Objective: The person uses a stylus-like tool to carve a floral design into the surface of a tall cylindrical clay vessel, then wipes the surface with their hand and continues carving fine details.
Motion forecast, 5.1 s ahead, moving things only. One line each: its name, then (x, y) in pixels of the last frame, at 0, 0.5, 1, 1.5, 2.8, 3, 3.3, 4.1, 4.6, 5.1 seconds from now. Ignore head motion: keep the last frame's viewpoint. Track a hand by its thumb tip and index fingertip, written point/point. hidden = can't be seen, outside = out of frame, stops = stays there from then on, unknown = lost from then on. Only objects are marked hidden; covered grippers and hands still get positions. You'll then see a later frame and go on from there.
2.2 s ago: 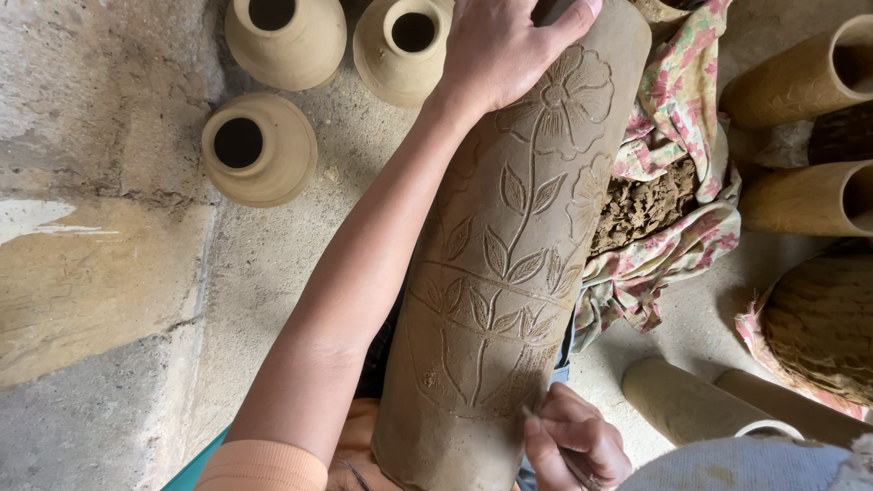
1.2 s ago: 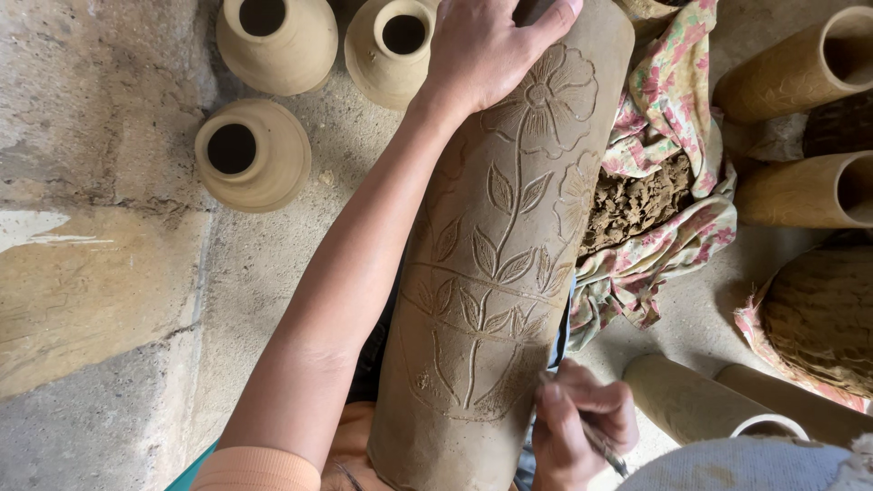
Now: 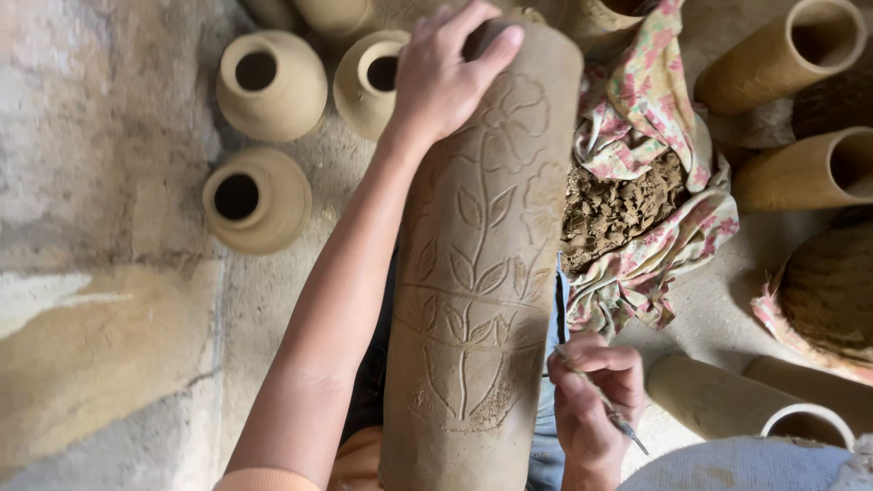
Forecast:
thin carving stylus: (602, 401) (594, 414) (591, 418) (598, 355) (599, 351) stops
left hand: (518, 38)/(497, 18) (519, 26)/(499, 12) stops
right hand: (567, 386)/(583, 379) (545, 395)/(562, 399) (543, 393)/(559, 392) (555, 337)/(575, 339) (565, 332)/(579, 338) (564, 336)/(579, 343) (567, 332)/(581, 338) (571, 337)/(587, 345) (569, 336)/(580, 344) (570, 331)/(582, 339)

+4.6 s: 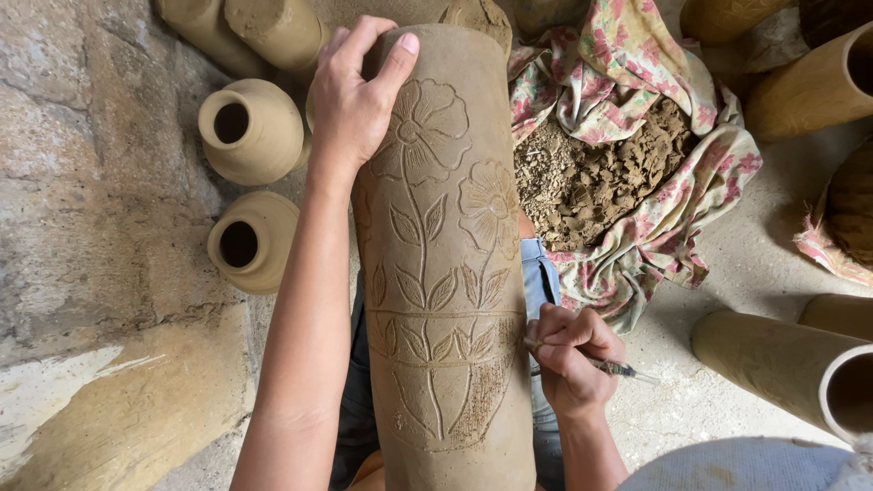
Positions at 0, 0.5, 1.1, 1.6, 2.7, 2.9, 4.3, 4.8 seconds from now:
thin carving stylus: (591, 361) (589, 355) (593, 357) (593, 355) (573, 375) (582, 386) (569, 376) (567, 383)
right hand: (546, 343)/(560, 350) (550, 336)/(564, 343) (552, 339)/(566, 344) (552, 336)/(564, 340) (531, 346)/(545, 348) (532, 362)/(547, 367) (533, 344)/(546, 349) (530, 349)/(541, 353)

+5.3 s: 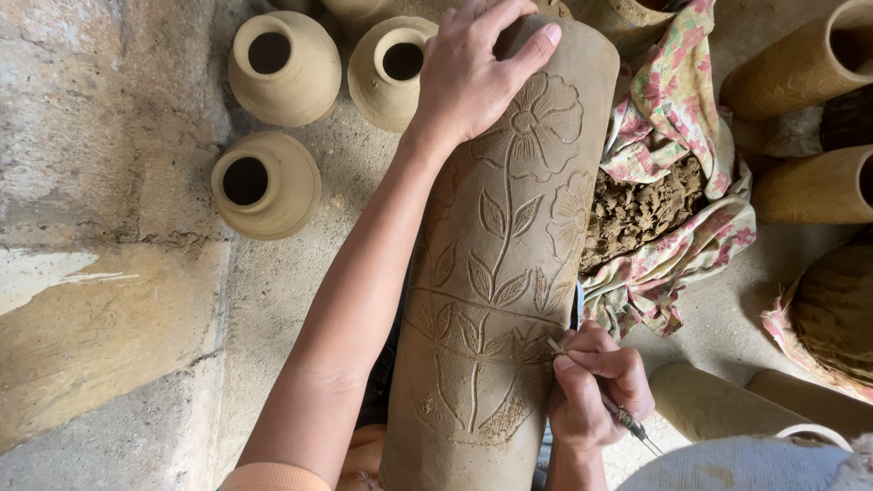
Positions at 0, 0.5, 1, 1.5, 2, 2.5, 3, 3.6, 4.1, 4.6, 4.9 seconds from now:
thin carving stylus: (604, 397) (600, 400) (598, 405) (601, 390) (594, 391) (591, 388) (610, 378) (599, 373) (594, 372) (590, 369) (589, 377)
left hand: (555, 38)/(532, 18) (555, 38)/(533, 17) (553, 39)/(532, 16) (554, 38)/(531, 29) (557, 38)/(533, 23) (556, 36)/(531, 21) (561, 31)/(534, 20) (560, 28)/(536, 5) stops
right hand: (572, 358)/(587, 366) (566, 360)/(581, 371) (563, 360)/(578, 371) (561, 348)/(577, 360) (569, 349)/(580, 362) (562, 346)/(577, 359) (576, 342)/(589, 353) (567, 336)/(580, 348) (569, 335)/(579, 349) (561, 334)/(571, 345) (568, 330)/(574, 349)

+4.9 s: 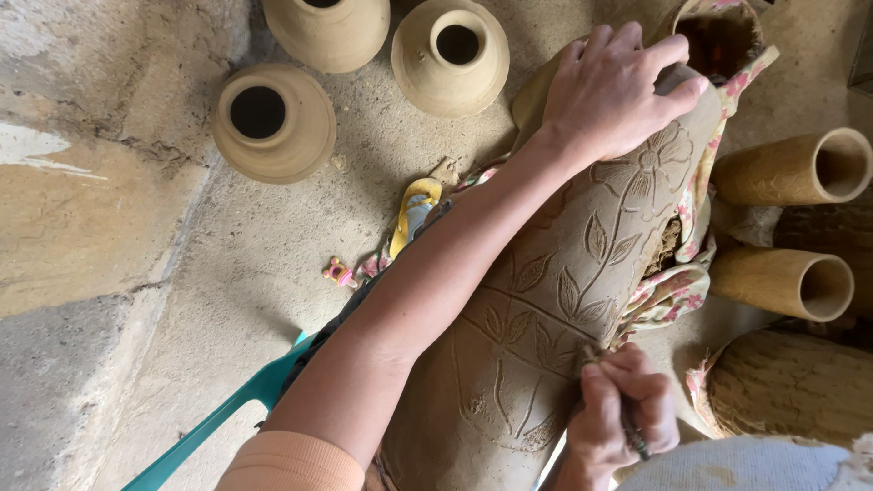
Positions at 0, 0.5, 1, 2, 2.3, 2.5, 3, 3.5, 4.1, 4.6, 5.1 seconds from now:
thin carving stylus: (623, 416) (626, 404) (615, 408) (611, 404) (613, 411) (599, 448) (585, 467) (600, 446) (597, 458) (581, 470) (572, 483)
right hand: (609, 367)/(614, 386) (598, 365)/(610, 378) (596, 363)/(606, 378) (597, 358)/(606, 374) (589, 372)/(599, 388) (587, 414)/(607, 427) (543, 429)/(561, 451) (566, 416)/(567, 432) (568, 418)/(582, 437) (544, 429)/(561, 450) (535, 446)/(554, 467)

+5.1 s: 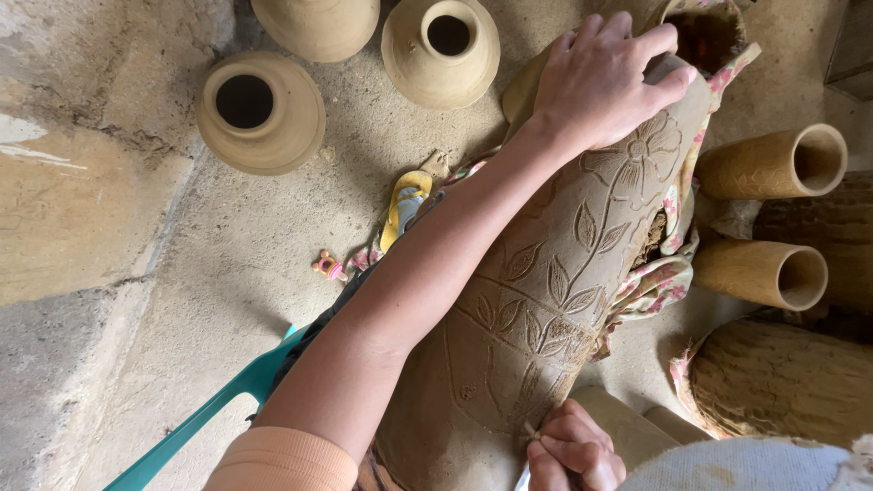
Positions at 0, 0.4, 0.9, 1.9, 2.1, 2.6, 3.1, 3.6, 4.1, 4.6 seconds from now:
thin carving stylus: (569, 468) (581, 453) (591, 451) (599, 438) (595, 444) (595, 446) (600, 436) (606, 438) (584, 454) (575, 462)
right hand: (531, 434)/(551, 453) (547, 421)/(565, 439) (559, 418)/(577, 437) (570, 409)/(584, 426) (559, 410)/(569, 430) (563, 410)/(571, 426) (575, 395)/(578, 417) (571, 388)/(567, 408) (558, 416)/(572, 436) (547, 420)/(563, 442)

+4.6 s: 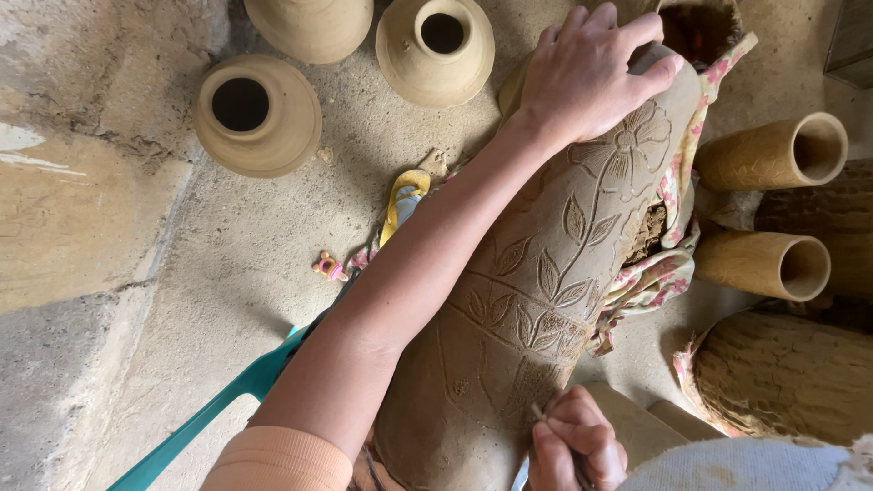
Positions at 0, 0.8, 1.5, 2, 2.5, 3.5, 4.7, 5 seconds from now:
thin carving stylus: (574, 457) (584, 441) (576, 440) (570, 454) (538, 474) (533, 479) (588, 438) (580, 436)
left hand: (672, 69)/(650, 37) (673, 74)/(650, 40) (671, 74)/(650, 39) (671, 74)/(648, 44) (673, 70)/(651, 37) (673, 70)/(650, 48) (667, 73)/(631, 60) (670, 71)/(634, 59)
right hand: (546, 416)/(562, 438) (555, 397)/(569, 414) (548, 391)/(560, 409) (537, 407)/(552, 427) (514, 443)/(532, 457) (507, 445)/(519, 460) (563, 396)/(577, 406) (555, 391)/(568, 403)

